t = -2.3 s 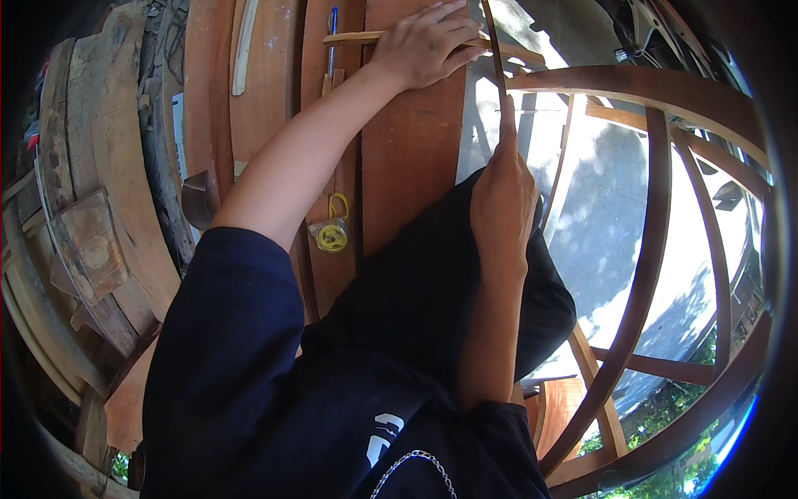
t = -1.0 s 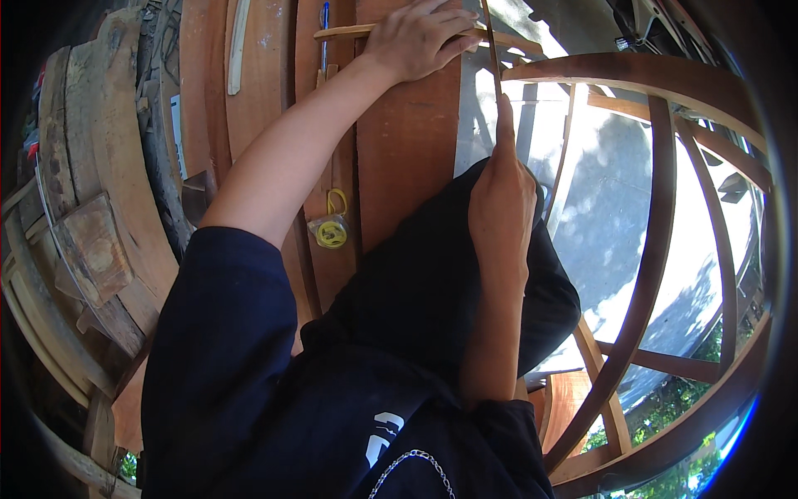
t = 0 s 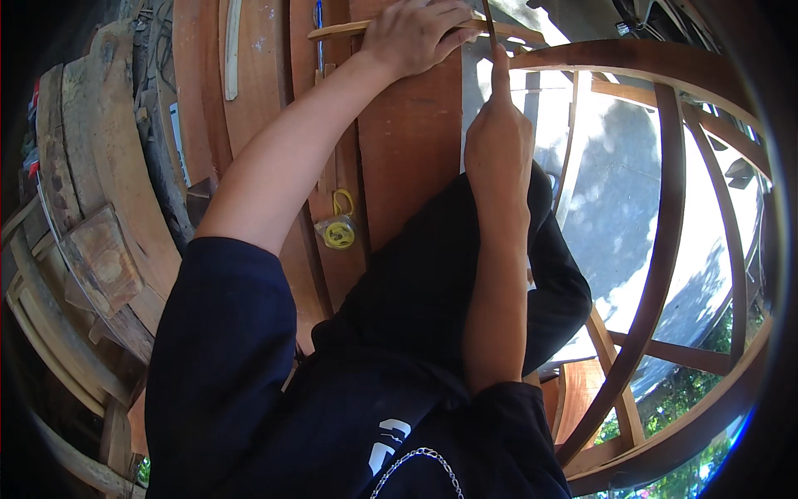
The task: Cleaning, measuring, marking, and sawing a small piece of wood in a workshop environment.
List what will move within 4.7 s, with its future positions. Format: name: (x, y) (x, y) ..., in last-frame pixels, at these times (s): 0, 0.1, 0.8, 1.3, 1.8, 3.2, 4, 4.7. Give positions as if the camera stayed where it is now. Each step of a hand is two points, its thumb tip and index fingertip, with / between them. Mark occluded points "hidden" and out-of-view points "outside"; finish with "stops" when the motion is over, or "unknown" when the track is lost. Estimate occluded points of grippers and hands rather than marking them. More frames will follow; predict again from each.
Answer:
hand saw: (491, 31) (493, 39) (489, 24) (495, 51) (495, 47) (499, 58) (491, 26) (497, 48)

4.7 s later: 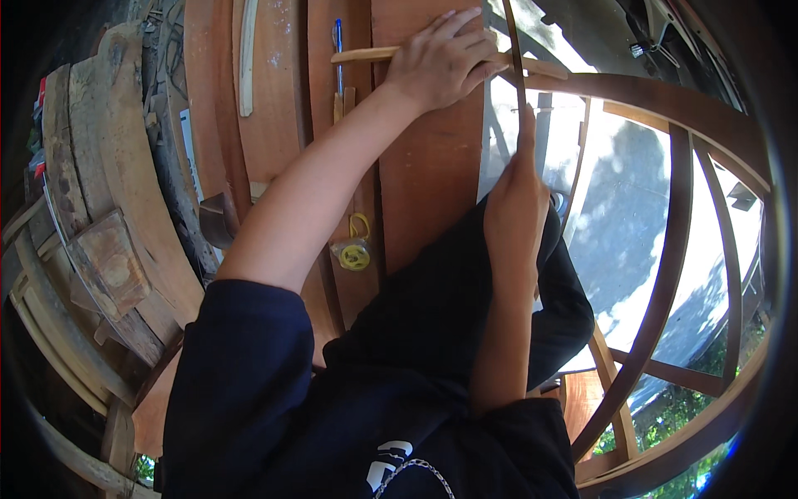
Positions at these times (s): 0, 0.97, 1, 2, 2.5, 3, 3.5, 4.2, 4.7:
hand saw: (520, 85) (518, 81) (519, 91) (514, 41) (519, 85) (518, 81) (514, 46) (515, 51) (521, 92)
right hand: (512, 160)/(533, 106) (510, 164)/(533, 103) (510, 165)/(534, 104) (511, 141)/(533, 80) (515, 161)/(534, 101) (516, 152)/(535, 94) (514, 144)/(533, 86) (516, 157)/(531, 100) (519, 158)/(536, 98)

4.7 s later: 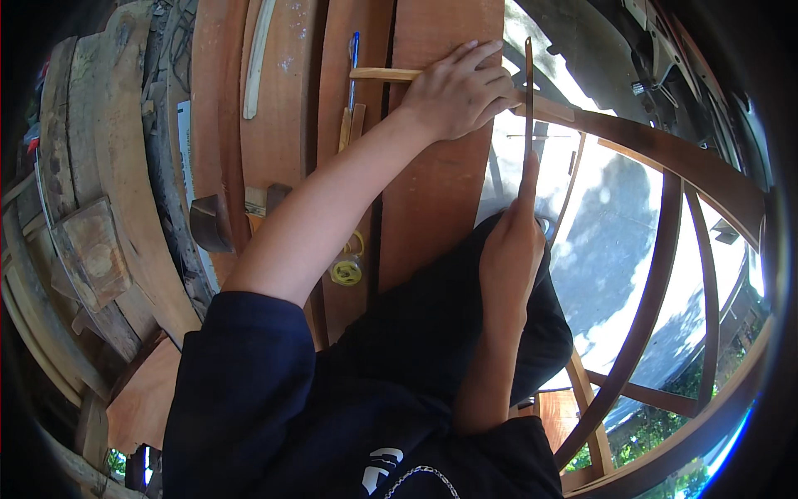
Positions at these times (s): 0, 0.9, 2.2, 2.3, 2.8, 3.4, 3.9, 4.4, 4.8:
hand saw: (529, 130) (528, 92) (529, 96) (529, 87) (529, 136) (530, 93) (530, 122) (531, 149) (531, 141)

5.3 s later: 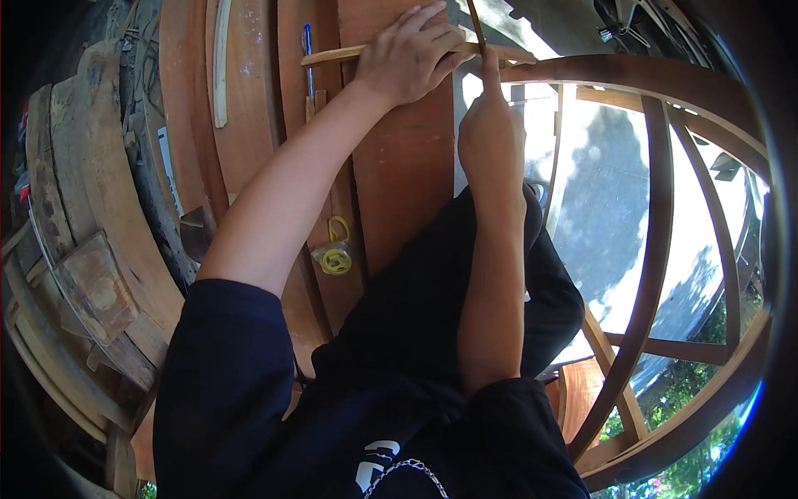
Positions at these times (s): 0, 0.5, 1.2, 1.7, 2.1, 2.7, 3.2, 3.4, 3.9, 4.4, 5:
hand saw: (481, 37) (488, 71) (481, 40) (488, 82) (488, 92) (484, 55) (489, 82) (479, 43) (492, 94) (481, 38) (490, 89)
right hand: (491, 126)/(504, 64) (490, 148)/(505, 87) (488, 140)/(501, 78) (486, 156)/(507, 94) (484, 164)/(505, 99) (490, 145)/(503, 82) (493, 148)/(506, 88) (488, 132)/(499, 73) (495, 158)/(507, 96) (489, 131)/(501, 75) (492, 158)/(506, 89)

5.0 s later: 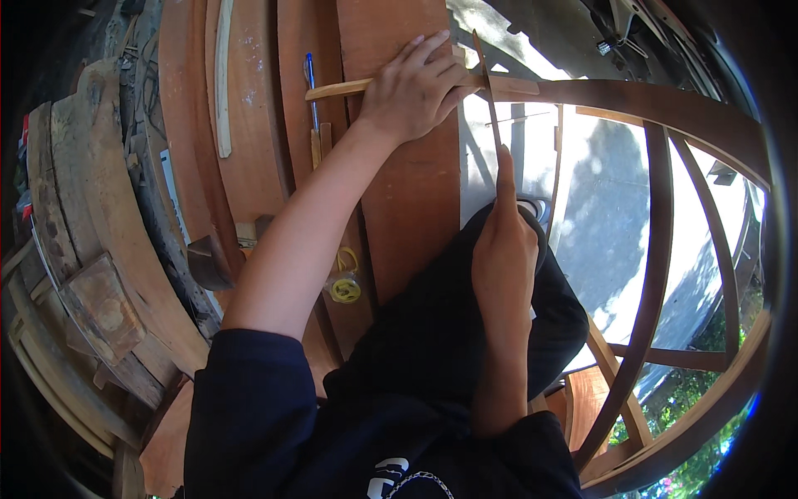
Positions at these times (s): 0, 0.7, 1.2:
hand saw: (495, 125) (492, 102) (498, 128)
right hand: (497, 193)/(511, 125) (497, 179)/(505, 124) (499, 202)/(514, 143)

